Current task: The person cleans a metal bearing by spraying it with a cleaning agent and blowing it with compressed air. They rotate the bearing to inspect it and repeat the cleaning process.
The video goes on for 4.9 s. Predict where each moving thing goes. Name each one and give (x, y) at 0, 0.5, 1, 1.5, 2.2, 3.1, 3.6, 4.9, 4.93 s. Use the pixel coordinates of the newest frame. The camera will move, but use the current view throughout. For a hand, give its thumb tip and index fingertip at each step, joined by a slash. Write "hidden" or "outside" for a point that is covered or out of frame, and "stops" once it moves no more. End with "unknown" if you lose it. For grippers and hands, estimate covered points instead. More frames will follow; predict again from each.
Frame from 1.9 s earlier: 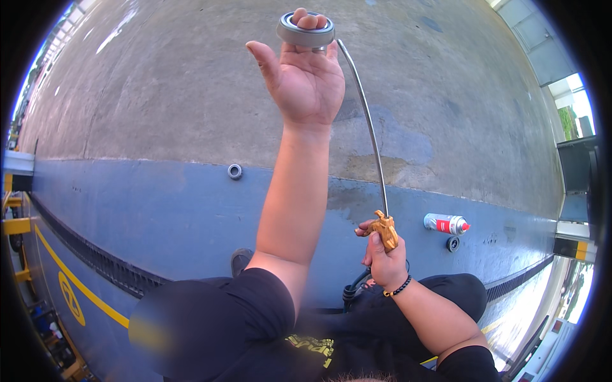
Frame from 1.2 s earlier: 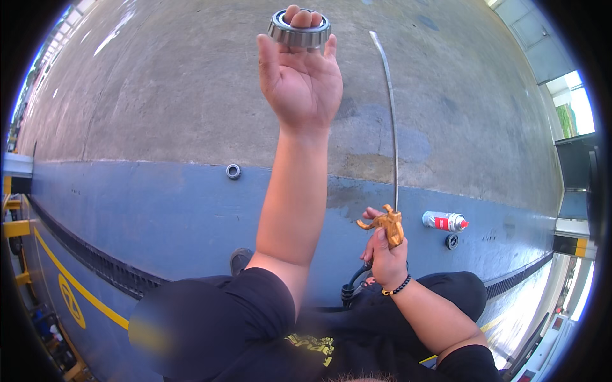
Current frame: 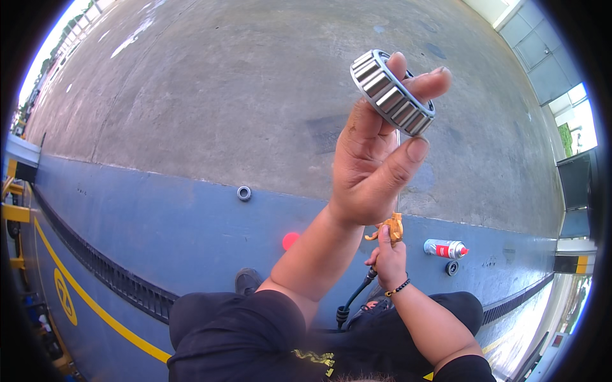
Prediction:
large tapered roller bearing: (392, 93) (417, 106) (429, 115) (445, 129) (389, 115) (373, 101) (469, 151) (471, 215) (470, 216)
orange air blow gun with long nozzle: (393, 227) (390, 237) (389, 241) (386, 241) (380, 231) (376, 229) (351, 263) (398, 215) (398, 215)
left hand: (416, 147)/(397, 55) (446, 172)/(434, 76) (455, 169)/(448, 86) (456, 164)/(471, 109) (295, 112)/(389, 91) (292, 103)/(360, 88) (465, 195)/(477, 133) (461, 182)/(478, 208) (459, 185)/(476, 209)
right hand: (385, 225)/(373, 231) (378, 229)/(370, 226) (376, 231)/(369, 237) (372, 232)/(366, 239) (368, 232)/(361, 231) (362, 233)/(361, 230) (343, 251)/(351, 233) (483, 218)/(469, 188) (478, 220)/(467, 189)

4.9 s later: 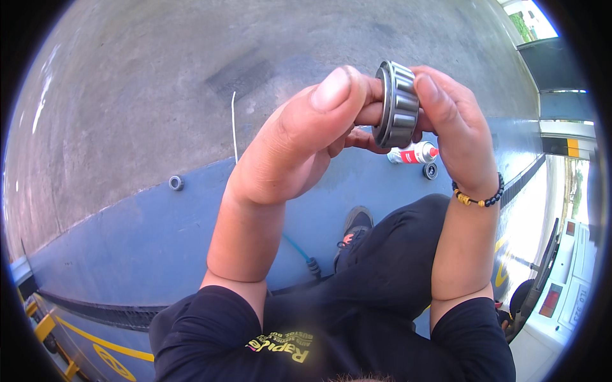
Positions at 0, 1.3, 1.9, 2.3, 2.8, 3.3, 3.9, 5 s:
large tapered roller bearing: (397, 105) (386, 93) (381, 89) (385, 98) (388, 98) (388, 96) (390, 98) (394, 98)
left hand: (316, 59)/(405, 92) (361, 93)/(391, 81) (353, 75)/(382, 77) (370, 100)/(395, 93) (371, 99)/(394, 90) (373, 98)/(395, 90) (380, 117)/(396, 91) (380, 120)/(400, 88)
right hand: (413, 108)/(390, 68) (408, 70)/(383, 82) (403, 97)/(382, 45) (403, 74)/(380, 66) (411, 82)/(375, 60) (403, 102)/(376, 59) (410, 80)/(373, 63) (410, 79)/(375, 65)

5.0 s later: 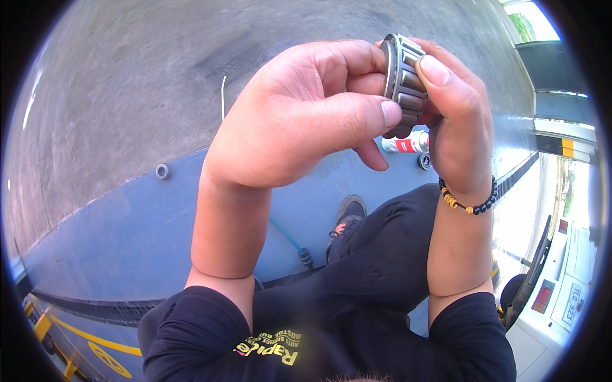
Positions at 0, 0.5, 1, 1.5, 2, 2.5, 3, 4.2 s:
left hand: (395, 107)/(410, 75) (388, 85)/(409, 72) (366, 45)/(398, 58) (366, 55)/(405, 64) (371, 55)/(407, 66) (379, 45)/(407, 65) (376, 34)/(410, 68) (378, 46)/(413, 69)
right hand: (425, 65)/(381, 51) (423, 69)/(377, 58) (426, 93)/(386, 22) (447, 67)/(391, 26) (440, 79)/(392, 27) (436, 86)/(387, 28) (429, 70)/(384, 26) (413, 43)/(384, 52)

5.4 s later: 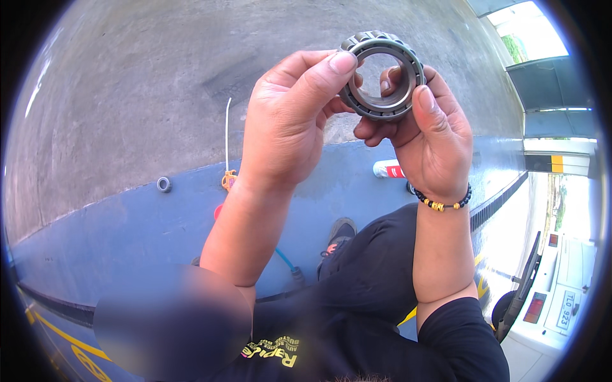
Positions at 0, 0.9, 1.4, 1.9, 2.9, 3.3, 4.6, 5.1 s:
large tapered roller bearing: (382, 76) (378, 77) (384, 88) (394, 92) (387, 89) (395, 91) hidden (371, 74)
left hand: (332, 58)/(353, 59) (369, 82)/(351, 54) (348, 79)/(354, 54) (382, 107)/(382, 52) (402, 142)/(381, 93) (408, 171)/(391, 100) (369, 56)/(383, 96) (372, 71)/(384, 111)
right hand: (428, 87)/(397, 68) (393, 86)/(411, 68) (420, 90)/(411, 67) (441, 90)/(416, 77) (389, 127)/(410, 58) (392, 127)/(418, 57) (369, 103)/(388, 63) (380, 90)/(361, 90)

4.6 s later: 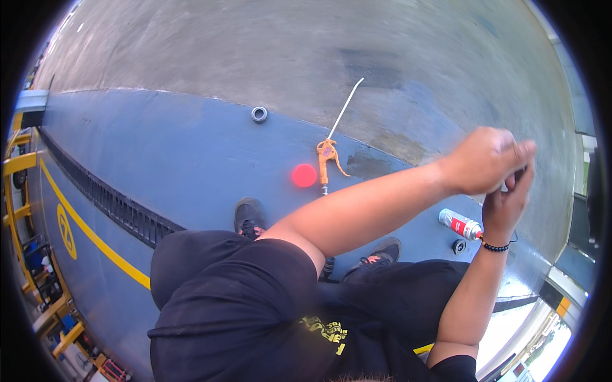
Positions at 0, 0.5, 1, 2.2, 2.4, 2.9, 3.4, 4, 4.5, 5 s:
large tapered roller bearing: hidden (521, 155) (495, 178) (332, 75) (310, 114) (319, 113) (327, 97) (329, 100) (330, 100) (338, 106)
orange air blow gun with long nozzle: (327, 153) (327, 153) (327, 153) (327, 153) (327, 153) (327, 153) (327, 153) (343, 129) (336, 122) (330, 152)
left hand: (531, 146)/(514, 172) (532, 159)/(514, 184) (511, 157)/(497, 188) (347, 69)/(338, 71) (317, 111)/(311, 105) (323, 112)/(318, 112) (340, 98)/(337, 97) (342, 100)/(339, 99) (346, 98)/(341, 99) (356, 105)/(355, 107)
right hand: (499, 167)/(522, 147) (520, 169)/(503, 156) (513, 156)/(482, 157) (343, 157)/(349, 146) (326, 157)/(328, 153) (313, 165)/(329, 143) (338, 155)/(370, 143) (342, 156)/(359, 137) (335, 146)/(350, 134) (327, 179)/(339, 167)

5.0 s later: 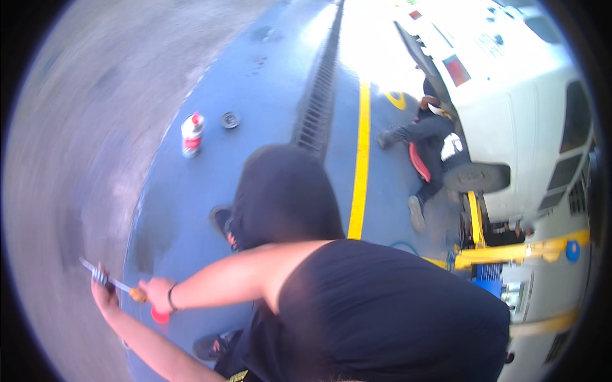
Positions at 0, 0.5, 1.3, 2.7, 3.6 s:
large tapered roller bearing: (102, 280) (87, 289) (87, 293) (164, 316) (163, 352)
orange air blow gun with long nozzle: (138, 294) (222, 285) (250, 252) (226, 260) (165, 264)
left hand: (98, 263)/(101, 262) (78, 275)/(82, 278) (76, 279)/(81, 282) (162, 318)/(157, 312) (163, 355)/(153, 352)
right hand: (157, 303)/(147, 289) (240, 278)/(228, 271) (262, 262)/(250, 249) (223, 252)/(220, 246) (285, 211)/(280, 207)

